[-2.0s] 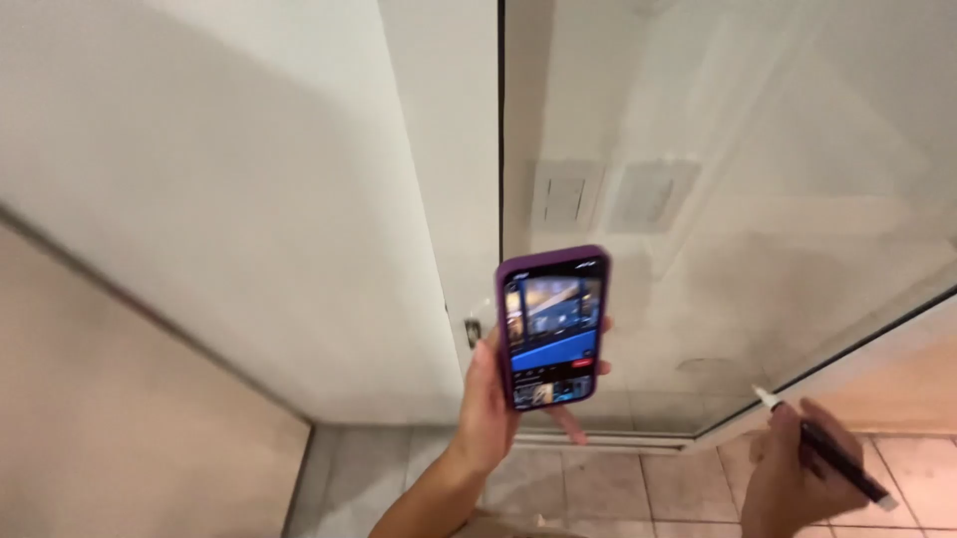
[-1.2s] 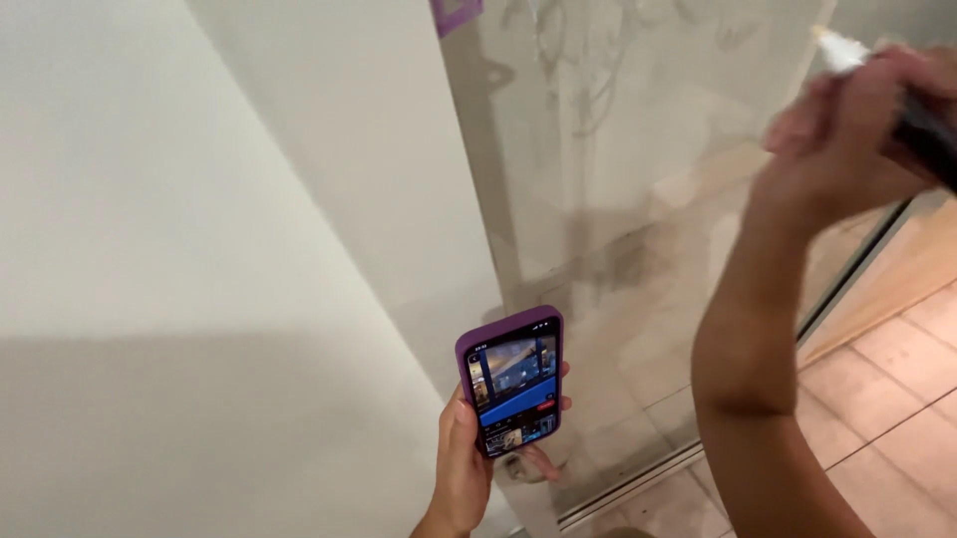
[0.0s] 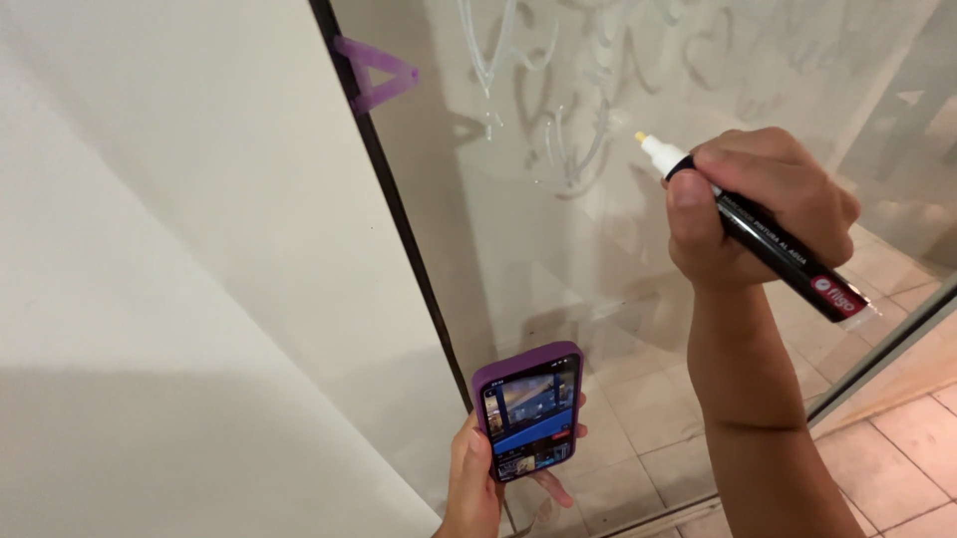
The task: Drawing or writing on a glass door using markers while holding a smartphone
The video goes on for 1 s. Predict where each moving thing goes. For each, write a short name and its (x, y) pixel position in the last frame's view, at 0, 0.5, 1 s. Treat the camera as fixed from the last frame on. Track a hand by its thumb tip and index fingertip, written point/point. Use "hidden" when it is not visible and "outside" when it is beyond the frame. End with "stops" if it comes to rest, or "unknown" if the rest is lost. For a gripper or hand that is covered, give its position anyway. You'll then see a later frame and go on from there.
black paint marker with white tip: (760, 230) (759, 225) (830, 187)
right hand: (695, 175)/(712, 164) (699, 159)/(714, 158) (797, 112)/(806, 142)

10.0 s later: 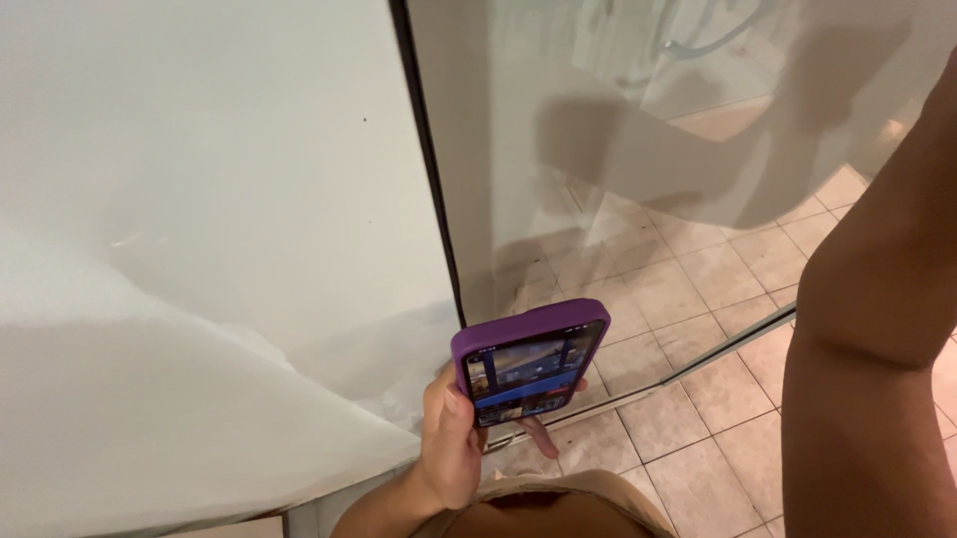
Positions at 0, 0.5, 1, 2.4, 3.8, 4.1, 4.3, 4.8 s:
smartphone in purple case: (528, 365) (529, 364) (540, 360) (531, 363) (517, 362) (512, 349) (516, 359) (513, 358)
black paint marker with white tip: hidden hidden (798, 443) (703, 439) hidden outside outside outside
left hand: (454, 396)/(534, 335) (458, 398)/(535, 327) (460, 404)/(545, 322) (447, 405)/(527, 326) (458, 410)/(529, 315) (464, 394)/(526, 303) stops

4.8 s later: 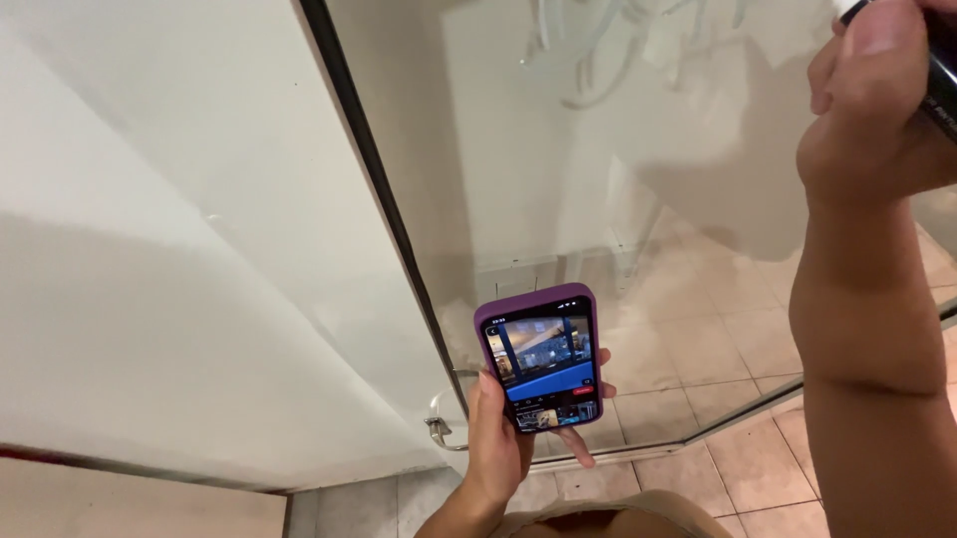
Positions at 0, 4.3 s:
smartphone in purple case: (541, 360) (532, 342)
left hand: (492, 374)/(561, 326) (484, 362)/(551, 309)
right hand: (899, 11)/(879, 12) outside

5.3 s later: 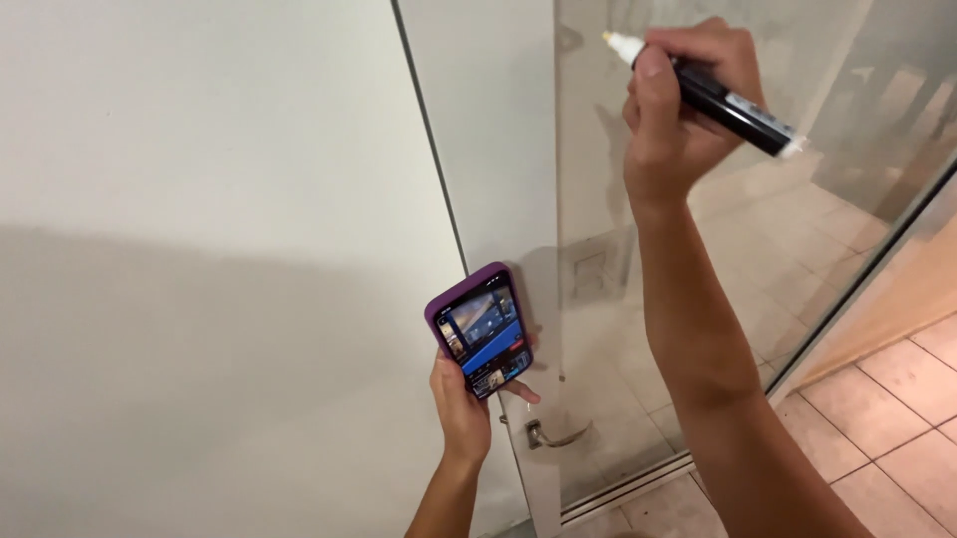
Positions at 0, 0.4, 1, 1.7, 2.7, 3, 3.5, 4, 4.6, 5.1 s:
black paint marker with white tip: (706, 94) (676, 100) (675, 99) (684, 128) (689, 162) (699, 139) (678, 110) (679, 105) (710, 98) (700, 104)
right hand: (664, 46)/(659, 45) (632, 48)/(630, 47) (635, 54)/(632, 53) (643, 73)/(642, 81) (645, 112)/(643, 126) (662, 89)/(661, 100) (630, 60)/(638, 71) (631, 48)/(629, 76) (673, 54)/(691, 59) (657, 64)/(653, 89)

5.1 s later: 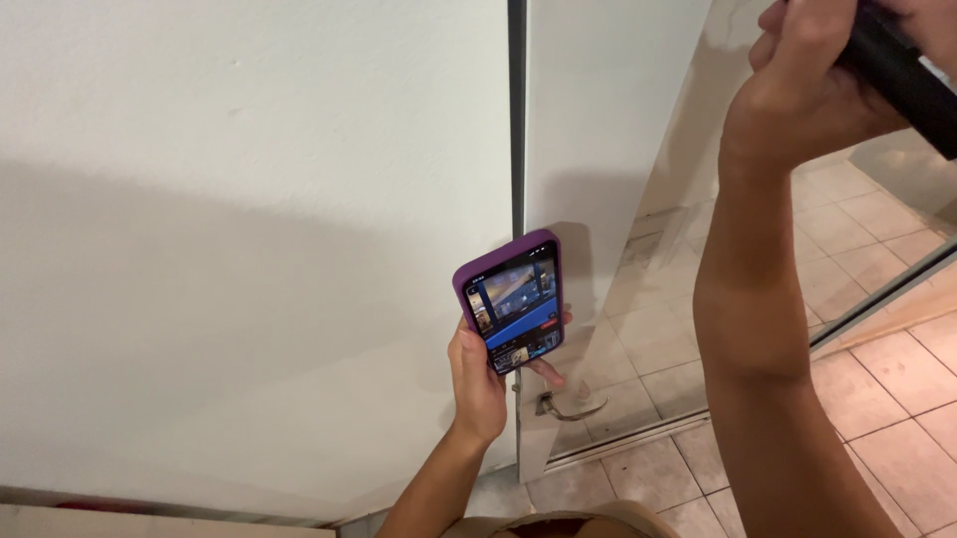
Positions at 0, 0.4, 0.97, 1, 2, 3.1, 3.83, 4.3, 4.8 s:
black paint marker with white tip: (885, 57) (862, 72) (882, 56) (882, 54) (860, 65) (842, 80) (838, 78) (842, 75) (857, 67)
right hand: outside/(811, 26) outside/(812, 11) outside/(847, 26) outside/(846, 30) (835, 10)/(821, 47) (814, 35)/(806, 63) (811, 42)/(792, 79) (818, 36)/(815, 52) (838, 32)/(830, 88)

